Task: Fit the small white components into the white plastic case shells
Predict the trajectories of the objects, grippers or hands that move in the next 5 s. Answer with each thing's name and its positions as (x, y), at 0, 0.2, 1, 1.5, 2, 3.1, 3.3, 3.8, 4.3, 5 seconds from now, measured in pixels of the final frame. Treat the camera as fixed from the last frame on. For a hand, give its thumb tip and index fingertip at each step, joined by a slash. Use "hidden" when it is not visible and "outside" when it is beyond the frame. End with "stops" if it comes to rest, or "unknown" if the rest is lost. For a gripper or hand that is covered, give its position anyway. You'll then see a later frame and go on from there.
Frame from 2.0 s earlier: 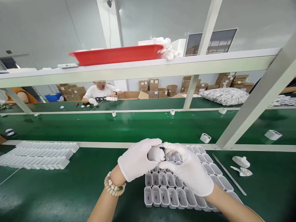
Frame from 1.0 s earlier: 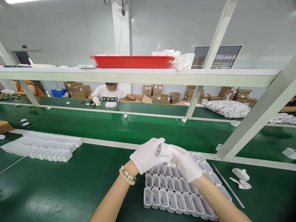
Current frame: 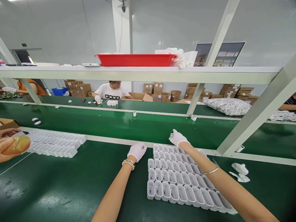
white plastic case shell: (172, 136) (245, 138) stops
white plastic case shell: (151, 163) (151, 163) (151, 163) (151, 163) (150, 162) (150, 155) (150, 155) (146, 150) (145, 151) (143, 158)
left hand: (148, 151)/(147, 149) (148, 150)/(146, 149) (153, 151)/(148, 160) (154, 156)/(146, 162) (152, 163)/(145, 162) (151, 165)/(149, 152) (151, 167)/(152, 153) (152, 160)/(146, 151) (148, 151)/(150, 149) (149, 167)/(145, 166)
right hand: (168, 133)/(169, 130) (167, 149)/(164, 142) outside outside/(135, 219) outside/(135, 221) outside outside outside outside outside

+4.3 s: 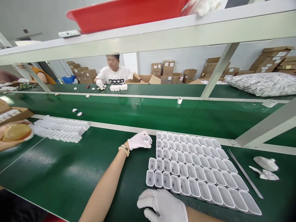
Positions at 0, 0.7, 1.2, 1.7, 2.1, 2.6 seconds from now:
white plastic case shell: (146, 139) (143, 146) (141, 149) (138, 152) (138, 156) (138, 156)
left hand: (150, 138)/(152, 137) (148, 156)/(145, 154) unknown
right hand: (145, 215)/(136, 211) (142, 211)/(134, 210) (143, 212)/(134, 209) (144, 212)/(134, 209) (141, 210)/(134, 207) unknown

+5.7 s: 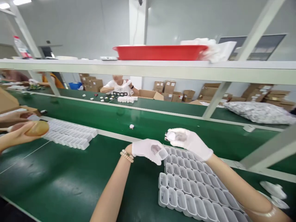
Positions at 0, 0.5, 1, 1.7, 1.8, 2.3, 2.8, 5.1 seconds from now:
white plastic case shell: (161, 154) (184, 158) (181, 159) (181, 159) (181, 159) (187, 164) (196, 161) (240, 151)
white plastic case shell: (163, 180) (163, 180) (163, 180) (163, 180) (163, 180) (163, 180) hidden (166, 148)
small white circuit component: (170, 136) (199, 165) (195, 167) (193, 166) (193, 166) (192, 166) hidden hidden
small white circuit component: (132, 126) (132, 126) (132, 126) (132, 126) (132, 126) (132, 126) (132, 126) (185, 134)
left hand: (139, 141)/(142, 135) (183, 165)/(188, 156) (179, 166)/(187, 156) (174, 161)/(184, 157) (177, 164)/(185, 158) (183, 170)/(193, 164) (194, 164)/(194, 152) (166, 152)/(165, 150)
right hand: (168, 143)/(166, 134) (197, 174)/(190, 156) (193, 175)/(187, 158) (192, 174)/(187, 155) (192, 175)/(186, 154) (189, 174)/(190, 153) (196, 160)/(192, 162) (187, 131)/(186, 130)

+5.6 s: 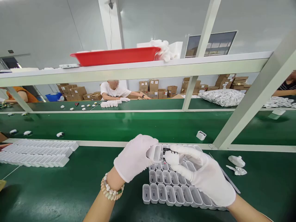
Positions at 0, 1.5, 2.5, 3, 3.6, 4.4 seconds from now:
white plastic case shell: (155, 153) (157, 158) (159, 157) (159, 166) (159, 170) (162, 167)
small white circuit component: (171, 157) (166, 158) (167, 156) (164, 166) (165, 170) (166, 167)
left hand: (158, 158)/(158, 153) (159, 156)/(157, 160) (163, 159)/(163, 162) (173, 183)/(173, 170) (174, 187)/(176, 175) (179, 178)/(181, 169)
right hand: (171, 164)/(168, 150) (167, 165)/(165, 148) (165, 168)/(164, 144) (172, 168)/(161, 158) (170, 174)/(171, 172) (166, 173)/(168, 168)

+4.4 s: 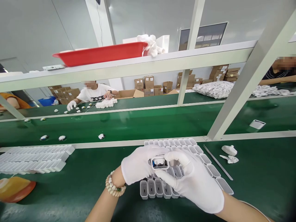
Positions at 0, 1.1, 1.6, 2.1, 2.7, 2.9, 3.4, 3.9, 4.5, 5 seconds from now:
white plastic case shell: (160, 163) hidden (174, 133) stops
white plastic case shell: (144, 189) hidden hidden (102, 149) (135, 150) (137, 150) (137, 148) (138, 149) (143, 145) (142, 145)
small white circuit component: (101, 136) (101, 136) (101, 136) (119, 142) (152, 152) (151, 153) (152, 152) (152, 152) (155, 145) hidden

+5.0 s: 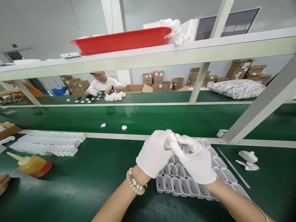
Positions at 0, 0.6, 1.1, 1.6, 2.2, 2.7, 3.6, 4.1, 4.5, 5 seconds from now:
white plastic case shell: (170, 142) (161, 130) (167, 132) (167, 132) (167, 132) (167, 132) (167, 132) (167, 132) (167, 132) hidden
white plastic case shell: hidden (156, 143) (144, 128) (134, 122) (154, 140) (153, 143) (154, 147) (155, 148) (158, 147) (159, 141)
small white circuit component: (124, 128) (124, 128) hidden hidden (166, 142) (167, 146) (167, 149) (167, 149) (167, 147) (175, 141)
left hand: (173, 148)/(173, 137) (154, 149)/(156, 148) (144, 133)/(144, 134) (135, 128)/(133, 115) (151, 147)/(161, 127) (151, 145)/(166, 135) (151, 149)/(166, 141) (150, 150)/(167, 141) (156, 152)/(169, 138) (163, 149)/(165, 131)
right hand: (168, 142)/(172, 147) (166, 126)/(168, 123) unknown

